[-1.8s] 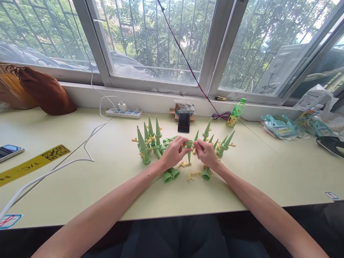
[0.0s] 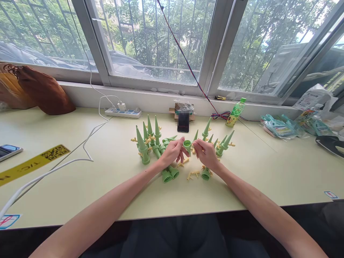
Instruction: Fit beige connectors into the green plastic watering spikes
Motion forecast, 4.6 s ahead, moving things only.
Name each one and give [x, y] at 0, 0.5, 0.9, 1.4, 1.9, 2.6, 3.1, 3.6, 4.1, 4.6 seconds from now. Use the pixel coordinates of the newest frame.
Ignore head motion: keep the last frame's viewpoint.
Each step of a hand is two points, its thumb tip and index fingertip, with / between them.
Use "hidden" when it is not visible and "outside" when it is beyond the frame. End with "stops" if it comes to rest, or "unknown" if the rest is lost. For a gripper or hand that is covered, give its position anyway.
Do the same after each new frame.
left hand: [186, 137]/[186, 148] [187, 140]/[189, 147] [190, 144]/[190, 144] [191, 148]/[191, 142] [192, 150]/[192, 142] [189, 144]/[188, 137] [187, 140]/[183, 150] [184, 136]/[184, 151] stops

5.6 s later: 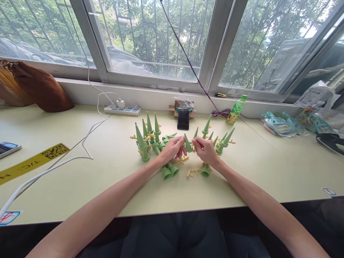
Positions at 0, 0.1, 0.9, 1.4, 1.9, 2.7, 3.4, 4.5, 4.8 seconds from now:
left hand: [187, 137]/[185, 146] [187, 137]/[185, 146] [186, 137]/[186, 145] [188, 136]/[187, 144] [190, 141]/[189, 143] [193, 146]/[190, 141] [195, 152]/[190, 140] [192, 152]/[190, 138] [191, 151]/[189, 139]

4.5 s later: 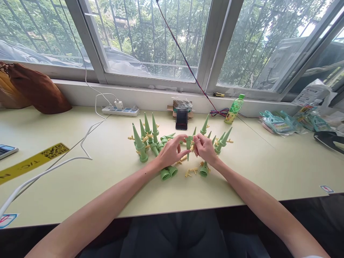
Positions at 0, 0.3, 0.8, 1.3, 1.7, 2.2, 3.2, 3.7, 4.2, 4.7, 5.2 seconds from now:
left hand: [191, 152]/[188, 138] [189, 151]/[187, 139] [189, 150]/[187, 140] [187, 140]/[185, 142] [184, 136]/[185, 153] [185, 136]/[188, 153] [191, 146]/[188, 148] [191, 149]/[188, 145] [190, 148]/[189, 143] [186, 145]/[191, 141] [188, 139]/[182, 153]

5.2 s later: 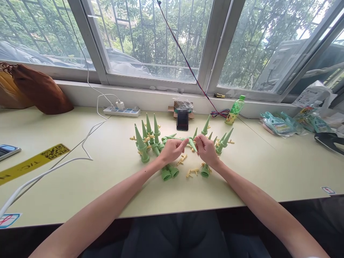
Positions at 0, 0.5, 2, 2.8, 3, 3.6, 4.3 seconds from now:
left hand: [189, 140]/[183, 154] [191, 144]/[182, 155] [188, 149]/[190, 147] [187, 141]/[183, 149] [189, 139]/[184, 151] [194, 150]/[187, 150] [190, 148]/[191, 145]

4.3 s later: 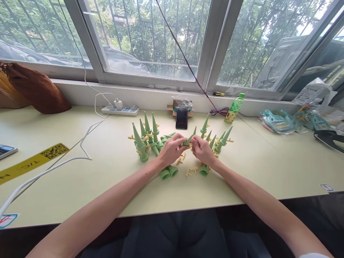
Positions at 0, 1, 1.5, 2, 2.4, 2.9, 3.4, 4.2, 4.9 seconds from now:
left hand: [189, 147]/[190, 143] [186, 141]/[187, 136] [189, 147]/[191, 136] [191, 149]/[191, 140] [189, 146]/[188, 138] [189, 147]/[190, 137] [189, 147]/[189, 140] [188, 150]/[185, 148] [189, 149]/[186, 146]
right hand: [191, 139]/[194, 147] [191, 137]/[189, 142] [190, 139]/[188, 142] [189, 140]/[188, 144] [189, 140]/[188, 143] [188, 142]/[192, 151] [186, 145]/[192, 152] [185, 147]/[195, 153] [185, 144]/[192, 152]

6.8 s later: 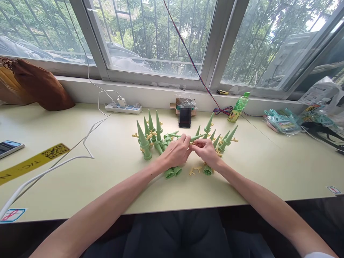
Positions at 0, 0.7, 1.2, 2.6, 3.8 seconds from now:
green plastic watering spike: [193, 139] [194, 138] [193, 137] [190, 135] [186, 136]
left hand: [192, 147]/[190, 145] [194, 146]/[191, 142] [194, 145]/[191, 141] [192, 144]/[191, 139] [190, 138]/[187, 143]
right hand: [188, 146]/[197, 152] [192, 142]/[199, 150] [192, 143]/[200, 149] [192, 140]/[194, 143] [190, 147]/[192, 149]

